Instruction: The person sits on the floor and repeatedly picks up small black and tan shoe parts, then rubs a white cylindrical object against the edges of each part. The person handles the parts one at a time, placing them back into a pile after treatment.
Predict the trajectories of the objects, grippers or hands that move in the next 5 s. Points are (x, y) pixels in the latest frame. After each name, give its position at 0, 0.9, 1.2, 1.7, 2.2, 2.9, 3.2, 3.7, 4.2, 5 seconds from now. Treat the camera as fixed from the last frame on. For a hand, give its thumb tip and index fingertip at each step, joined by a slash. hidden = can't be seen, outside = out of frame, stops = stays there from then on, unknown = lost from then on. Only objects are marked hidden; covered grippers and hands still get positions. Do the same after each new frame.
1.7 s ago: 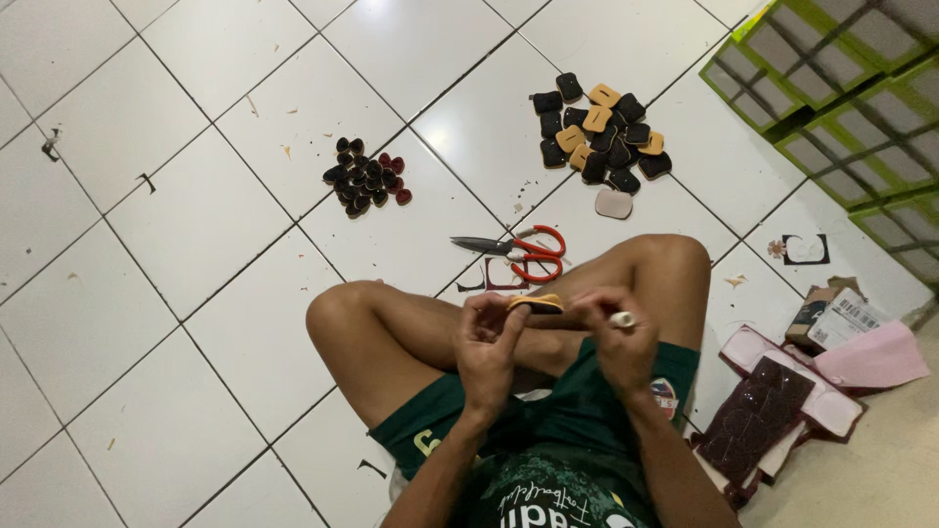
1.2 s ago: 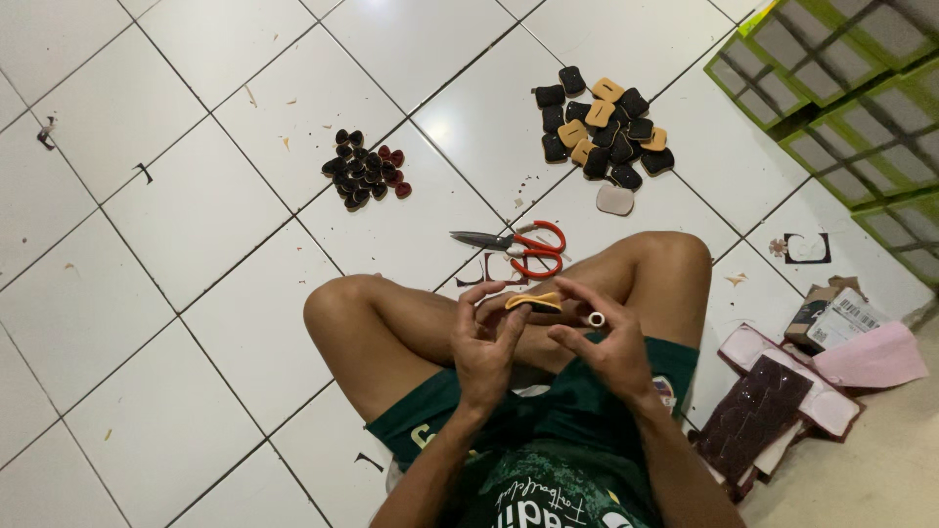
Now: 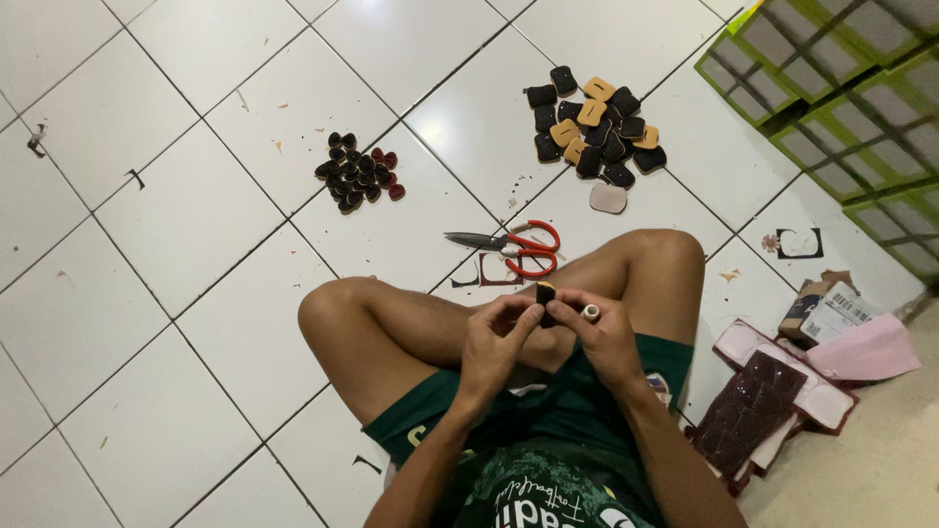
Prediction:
black and tan shoe part: (546, 299) (526, 293) (527, 292) (530, 292) (536, 300) (538, 289) (549, 296) (535, 312) (545, 311) (541, 295)
white cylindrical tool: (590, 312) (576, 326) (577, 320) (573, 316) (576, 311) (583, 303) (592, 307) (572, 330) (589, 314) (581, 322)
left hand: (539, 310)/(539, 302) (524, 300)/(515, 295) (521, 300)/(512, 295) (526, 303)/(520, 297) (528, 305)/(529, 300) (533, 308)/(528, 291) (540, 318)/(541, 306) (536, 322)/(525, 306) (532, 328)/(535, 307) (535, 303)/(536, 295)
right hand: (556, 308)/(546, 300) (543, 313)/(540, 297) (541, 310)/(538, 298) (541, 309)/(534, 300) (543, 313)/(531, 294) (549, 299)/(541, 288) (555, 304)/(562, 294) (540, 322)/(540, 299) (553, 319)/(551, 296) (545, 308)/(557, 297)

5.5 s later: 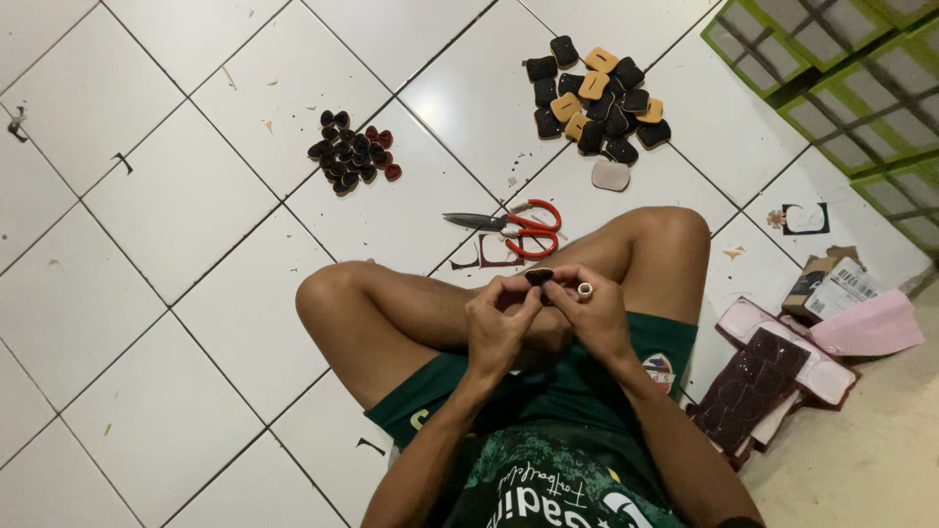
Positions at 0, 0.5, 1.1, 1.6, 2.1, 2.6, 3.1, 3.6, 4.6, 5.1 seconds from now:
black and tan shoe part: (538, 280) (526, 272) (535, 277) (539, 278) (544, 284) (527, 301) (540, 302) (539, 309) (573, 292) (529, 263)
white cylindrical tool: (584, 290) (577, 304) (582, 294) (591, 290) (588, 291) (575, 319) (591, 319) (592, 323) (598, 272) (591, 321)
left hand: (538, 290)/(534, 282) (526, 279)/(516, 272) (530, 286)/(527, 282) (535, 294)/(535, 282) (538, 303)/(538, 290) (535, 307)/(519, 293) (546, 321)/(544, 286) (551, 322)/(534, 297) (558, 303)/(555, 283) (511, 265)/(526, 270)
right hand: (548, 284)/(545, 276) (541, 288)/(538, 276) (547, 290)/(539, 277) (551, 288)/(544, 276) (547, 291)/(546, 282) (540, 313)/(535, 283) (548, 306)/(557, 286) (552, 316)/(558, 292) (579, 270)/(571, 268) (557, 309)/(557, 301)

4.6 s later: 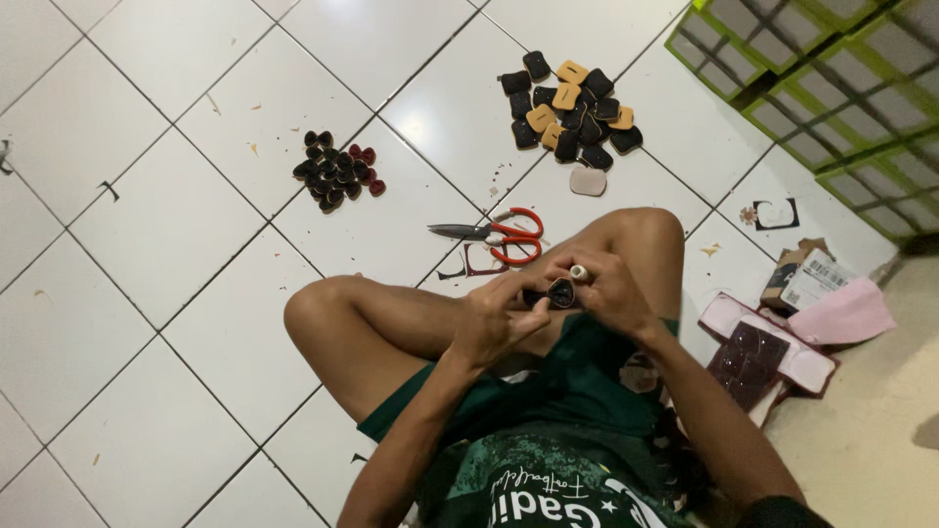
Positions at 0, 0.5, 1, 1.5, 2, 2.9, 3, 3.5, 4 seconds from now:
black and tan shoe part: (555, 293) (511, 268) (513, 271) (551, 304) (556, 306) (569, 423) (550, 330) (518, 305) (528, 288)
white cylindrical tool: (578, 273) (573, 320) (587, 326) (580, 310) (578, 288) (585, 275) (567, 296) (529, 290) (549, 309)
left hand: (541, 305)/(536, 285) (494, 271)/(510, 275) (497, 268)/(509, 279) (542, 314)/(538, 295) (544, 317)/(539, 301) (548, 413)/(586, 352) (536, 334)/(526, 271) (529, 312)/(522, 257) (522, 299)/(505, 248)
right hand: (559, 272)/(551, 270) (540, 311)/(539, 302) (550, 311)/(549, 300) (554, 308)/(547, 296) (555, 289)/(551, 279) (561, 263)/(564, 286) (575, 274)/(571, 286) (537, 307)/(538, 285) (546, 319)/(535, 302)

